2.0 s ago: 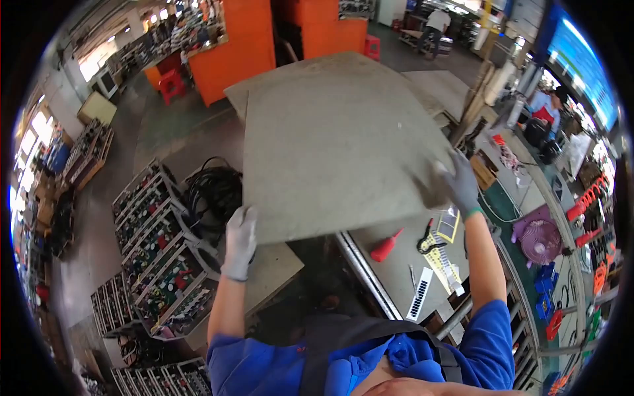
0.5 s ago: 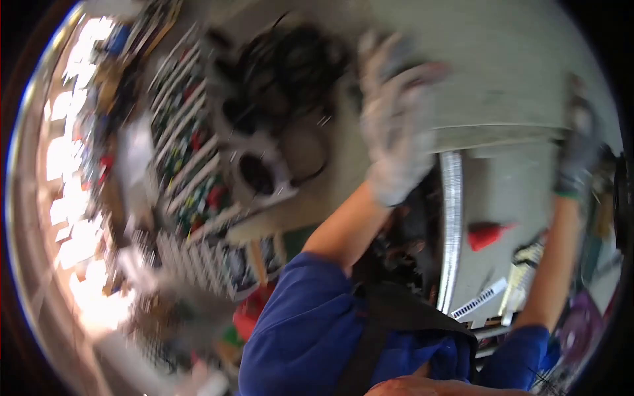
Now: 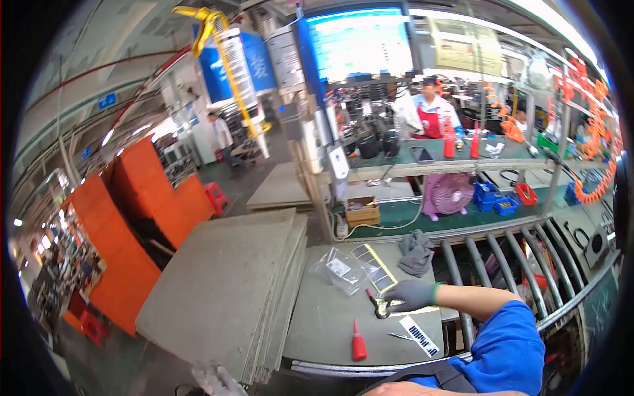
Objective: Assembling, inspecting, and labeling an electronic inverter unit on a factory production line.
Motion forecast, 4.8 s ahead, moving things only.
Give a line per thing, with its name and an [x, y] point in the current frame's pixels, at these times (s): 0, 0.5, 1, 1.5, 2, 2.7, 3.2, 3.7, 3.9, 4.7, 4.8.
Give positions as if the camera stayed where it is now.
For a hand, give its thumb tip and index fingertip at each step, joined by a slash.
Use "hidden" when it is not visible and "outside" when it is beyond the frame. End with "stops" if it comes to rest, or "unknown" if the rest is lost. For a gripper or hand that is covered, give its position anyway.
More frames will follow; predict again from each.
grey square pallet board: hidden hidden hidden [584, 238] [584, 238] [584, 238] [567, 252] [552, 252] [552, 252] [546, 272] [536, 277]
open inverter unit with green circuit board and cord: hidden hidden hidden [600, 239] [600, 239] [596, 239] [569, 264] [542, 285] [537, 281] [541, 266] [532, 269]
left hand: [223, 368]/[207, 361] [220, 334]/[208, 324] [194, 342]/[188, 341] [413, 300]/[406, 305] [565, 272]/[564, 270] [563, 277]/[560, 276] [563, 267]/[556, 273] [535, 276]/[529, 272] [519, 242]/[520, 243] [538, 301]/[541, 273] [526, 294]/[521, 266]
right hand: [389, 311]/[385, 302] [512, 370]/[517, 367] [476, 341]/[476, 341] [528, 341]/[522, 342] [593, 292]/[593, 292] [583, 258]/[589, 261] [584, 293]/[581, 295] [568, 259]/[562, 265] [575, 283]/[566, 287] [559, 246]/[554, 250] [551, 248]/[545, 255]

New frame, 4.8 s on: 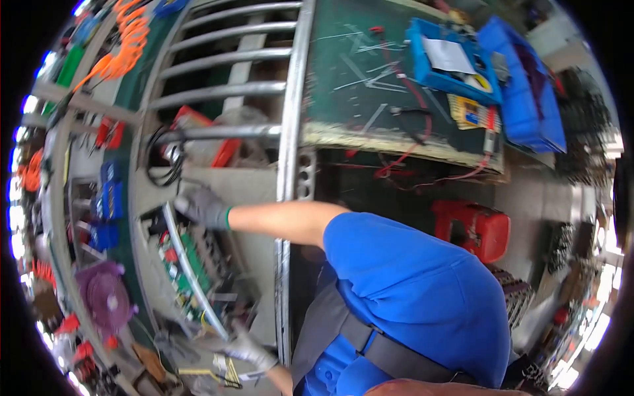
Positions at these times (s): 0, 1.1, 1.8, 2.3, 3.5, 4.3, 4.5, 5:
grey square pallet board: [213, 247] [215, 265] stops
open inverter unit with green circuit board and cord: [198, 269] [197, 308] stops
black-handled side cutters: hidden [290, 272] [252, 224] [258, 235] [237, 296] [235, 296] [249, 293] [271, 266]
left hand: [233, 318]/[197, 342] [256, 284]/[269, 275] [251, 253]/[255, 252] [255, 260]/[260, 258] [246, 335]/[222, 331] [242, 337]/[226, 333] [241, 344]/[229, 341] [256, 326]/[255, 314]
right hand: [177, 205]/[186, 203] [291, 290]/[288, 272] [255, 244]/[255, 230] [264, 254]/[257, 241] [236, 318]/[241, 317] [232, 314]/[239, 315] [253, 312]/[250, 307] [304, 269]/[291, 254]

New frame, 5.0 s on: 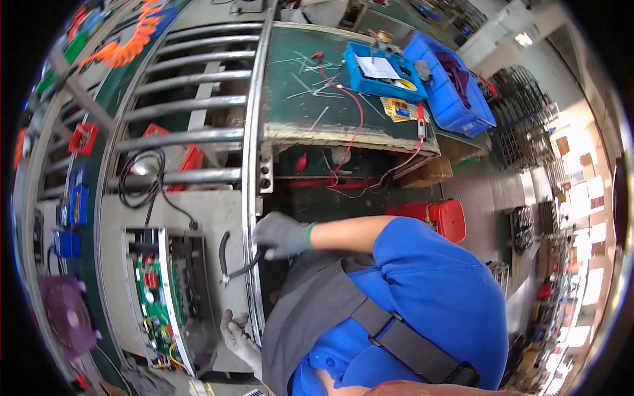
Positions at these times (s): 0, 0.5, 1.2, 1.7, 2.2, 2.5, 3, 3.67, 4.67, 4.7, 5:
black-handled side cutters: [236, 263] [225, 273] [206, 291] stops
white cable tie: hidden hidden [266, 321] [233, 341] [210, 371] [210, 371] [211, 370] [170, 377] [169, 343] [170, 343] [164, 347]
left hand: [230, 322]/[227, 312] [264, 245]/[264, 242] [277, 330]/[263, 318] [235, 343]/[233, 338] [209, 367]/[205, 364] [179, 356]/[173, 355] [199, 363]/[189, 360] [167, 375]/[161, 371] [177, 345]/[183, 348] [176, 345]/[182, 348] [167, 354]/[168, 351]
right hand: [269, 253]/[254, 241] [324, 117]/[322, 111] [266, 316]/[260, 314] [169, 350]/[160, 347] [163, 335]/[156, 337] [161, 334]/[158, 339] [168, 341]/[163, 337] [175, 345]/[175, 341] [178, 335]/[178, 328] stops

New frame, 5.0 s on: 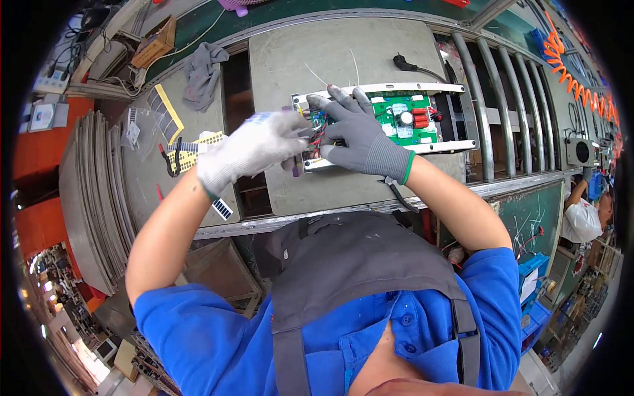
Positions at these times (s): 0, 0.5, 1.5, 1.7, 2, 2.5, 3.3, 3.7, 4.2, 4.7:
white cable tie: [311, 137] [321, 153] [328, 145] [336, 138] [328, 144] [326, 145] [328, 136] [314, 132] hidden hidden
left hand: [305, 143]/[303, 139] [316, 161]/[306, 154] [317, 140]/[324, 144] [319, 140]/[317, 144] [314, 145]/[312, 147] [308, 145]/[307, 148] [327, 139]/[318, 146] [313, 150]/[306, 141] [297, 148]/[294, 140] [324, 198]/[321, 180]
right hand: [327, 150]/[328, 147] [329, 156]/[329, 148] [338, 154]/[336, 149] [339, 150]/[335, 135] [341, 151]/[339, 127] [340, 149]/[340, 128] [339, 144]/[329, 124] [337, 110]/[320, 90] [293, 136]/[294, 130] [506, 224]/[509, 220]

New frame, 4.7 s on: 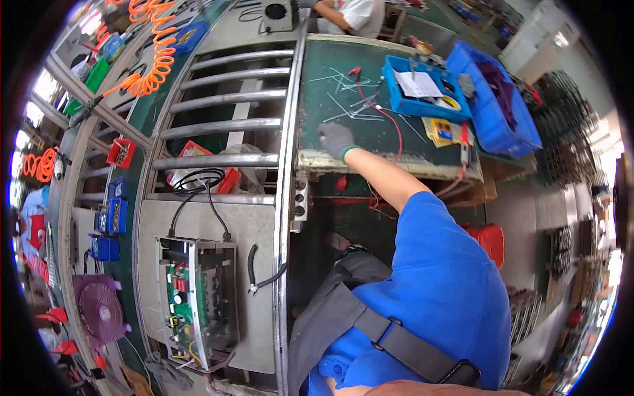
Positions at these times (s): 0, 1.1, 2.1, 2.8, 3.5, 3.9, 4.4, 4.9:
white cable tie: [323, 134] [244, 350] [189, 341] [199, 349] [204, 349] [197, 348] [198, 341] [202, 350]
left hand: [211, 382]/[208, 374] [258, 351]/[249, 342] [209, 338]/[214, 332] [209, 357]/[205, 350] [212, 350]/[213, 346] [209, 349]/[210, 345] [200, 345]/[196, 346] [208, 354]/[204, 352]
right hand: [323, 139]/[321, 134] [241, 348]/[232, 346] [203, 345]/[198, 339] [201, 343]/[198, 342] stops

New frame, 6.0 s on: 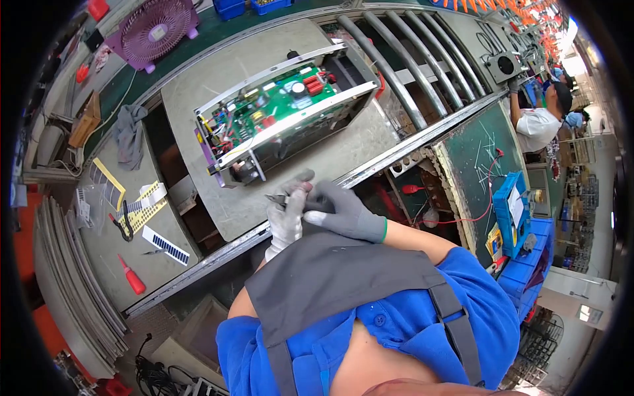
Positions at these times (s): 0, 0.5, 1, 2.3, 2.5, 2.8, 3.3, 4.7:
open inverter unit with green circuit board and cord: [285, 114] [285, 114] [285, 114] [286, 108] [284, 117] [293, 127] [314, 164] [306, 166]
black-handled side cutters: [297, 205] [330, 165] [297, 148] [359, 85] [360, 49] [367, 67] [361, 122] [294, 146]
left hand: [300, 192]/[305, 185] [247, 180]/[265, 182] [248, 164]/[262, 164] [199, 229]/[176, 218] [181, 153]/[164, 143] [210, 126]/[203, 110] [280, 145]/[275, 122] [257, 146]/[263, 143]
right hand: [312, 219]/[307, 195] [346, 185]/[335, 163] [304, 137]/[278, 121] [363, 105]/[355, 75] [355, 65]/[364, 40] [366, 81]/[373, 61] [393, 134]/[356, 96] [320, 146]/[306, 133]

